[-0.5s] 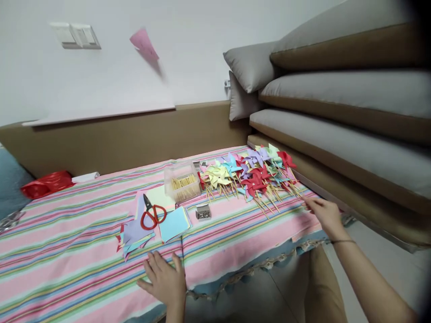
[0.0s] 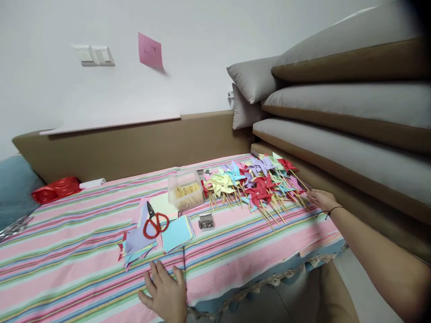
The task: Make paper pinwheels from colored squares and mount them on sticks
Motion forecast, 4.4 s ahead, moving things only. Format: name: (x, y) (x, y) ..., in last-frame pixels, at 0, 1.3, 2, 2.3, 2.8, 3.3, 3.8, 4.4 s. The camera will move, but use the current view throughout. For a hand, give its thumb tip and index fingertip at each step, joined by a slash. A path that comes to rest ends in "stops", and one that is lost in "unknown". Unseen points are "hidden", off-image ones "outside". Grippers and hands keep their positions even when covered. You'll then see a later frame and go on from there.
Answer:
light blue paper square: (176, 233) (176, 233) (175, 240) (202, 236) outside outside outside outside
left hand: (174, 267)/(156, 260) (193, 277)/(162, 263) (189, 275)/(165, 262) (189, 274)/(162, 262) outside/(211, 303) outside outside outside
right hand: (308, 184)/(309, 183) (185, 250)/(182, 244) (188, 237)/(186, 240) (205, 242)/(205, 241) (252, 320)/outside outside/(258, 285) outside outside

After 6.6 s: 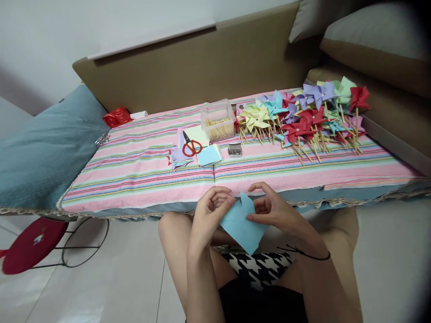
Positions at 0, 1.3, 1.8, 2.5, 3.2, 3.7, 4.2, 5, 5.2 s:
light blue paper square: (243, 223) (243, 217) (243, 217) (243, 202) (240, 202) (240, 204) (245, 196) (248, 192) (248, 192)
left hand: (235, 198)/(232, 192) (245, 206)/(236, 203) (244, 205)/(236, 202) (243, 195)/(221, 179) (240, 194)/(219, 181) (242, 196)/(220, 182) (229, 192)/(212, 182) (239, 198)/(244, 191) (242, 197)/(245, 190)
right hand: (247, 216)/(250, 194) (245, 209)/(250, 189) (245, 207)/(250, 188) (250, 194)/(262, 179) (245, 195)/(257, 178) (245, 196)/(255, 177) (252, 188)/(266, 175) stops

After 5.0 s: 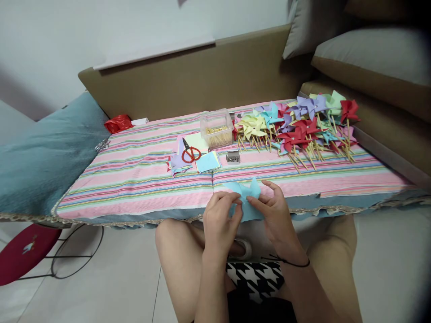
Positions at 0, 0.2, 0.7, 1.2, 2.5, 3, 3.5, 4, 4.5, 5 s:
light blue paper square: (246, 199) (247, 199) (244, 202) (243, 203) (241, 202) (241, 207) (239, 207) (238, 209) (223, 199) (227, 196)
left hand: (238, 205)/(242, 199) (241, 204)/(243, 198) (241, 202)/(223, 192) (242, 200)/(224, 195) (239, 201)/(218, 192) (242, 203)/(220, 192) (239, 202)/(217, 193) (238, 206)/(218, 194) (218, 196)/(200, 198) (226, 196)/(206, 199)
right hand: (249, 196)/(262, 182) (250, 196)/(263, 182) (248, 197)/(261, 182) (247, 198)/(261, 182) (244, 200)/(257, 182) (245, 199)/(258, 181) (244, 201)/(256, 181) (241, 205)/(253, 183) (247, 207)/(238, 204) (238, 203)/(237, 204)

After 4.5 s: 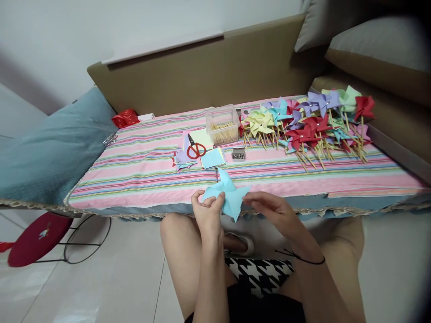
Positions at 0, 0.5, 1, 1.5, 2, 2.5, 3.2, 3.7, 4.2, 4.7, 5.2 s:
light blue paper square: (228, 195) (231, 192) (234, 191) (240, 191) (237, 191) (241, 191) (243, 196) (242, 206) (236, 205) (214, 195) (209, 192)
left hand: (222, 192)/(204, 193) (230, 192)/(210, 194) (237, 192)/(215, 192) (242, 193)/(219, 188) (239, 192)/(217, 189) (240, 192)/(218, 188) (241, 199)/(221, 188) (240, 207)/(226, 191) (234, 203)/(216, 189) (210, 194)/(193, 191) (205, 191)/(190, 189)
right hand: (252, 203)/(243, 199) (243, 199)/(242, 200) (242, 194)/(245, 195) (246, 193)/(249, 195) (244, 194)/(246, 196) (246, 193)/(267, 181) (246, 195)/(263, 176) (243, 208)/(252, 182) (239, 200)/(244, 180) (237, 155)/(236, 159) (236, 155)/(236, 159)

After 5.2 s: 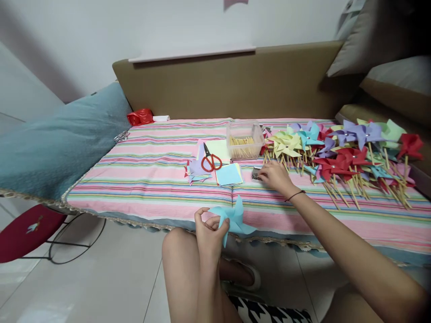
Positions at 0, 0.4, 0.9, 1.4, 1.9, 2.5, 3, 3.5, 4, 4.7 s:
light blue paper square: (232, 219) (242, 221) (252, 225) (265, 226) (276, 232) (278, 233) (279, 234) (278, 235) (280, 239) (288, 244)
small metal pin: hidden hidden (278, 199) (311, 219) (284, 242) (288, 248) (287, 248) stops
left hand: (230, 218)/(210, 211) (239, 219)/(217, 211) (247, 222)/(222, 212) (261, 227)/(234, 216) (276, 238)/(243, 224) (281, 241)/(246, 225) (283, 242)/(248, 224) (283, 243)/(248, 227) (285, 246)/(249, 230) (285, 248)/(250, 227)

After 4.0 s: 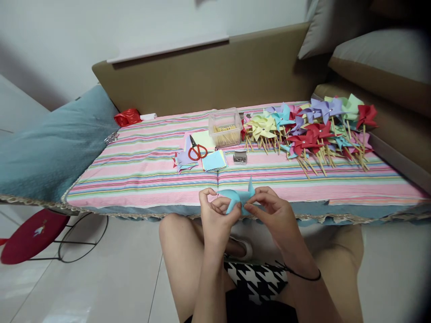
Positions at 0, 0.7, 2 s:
right hand: (245, 204)/(249, 204) (245, 205)/(260, 185) (247, 206)/(262, 181)

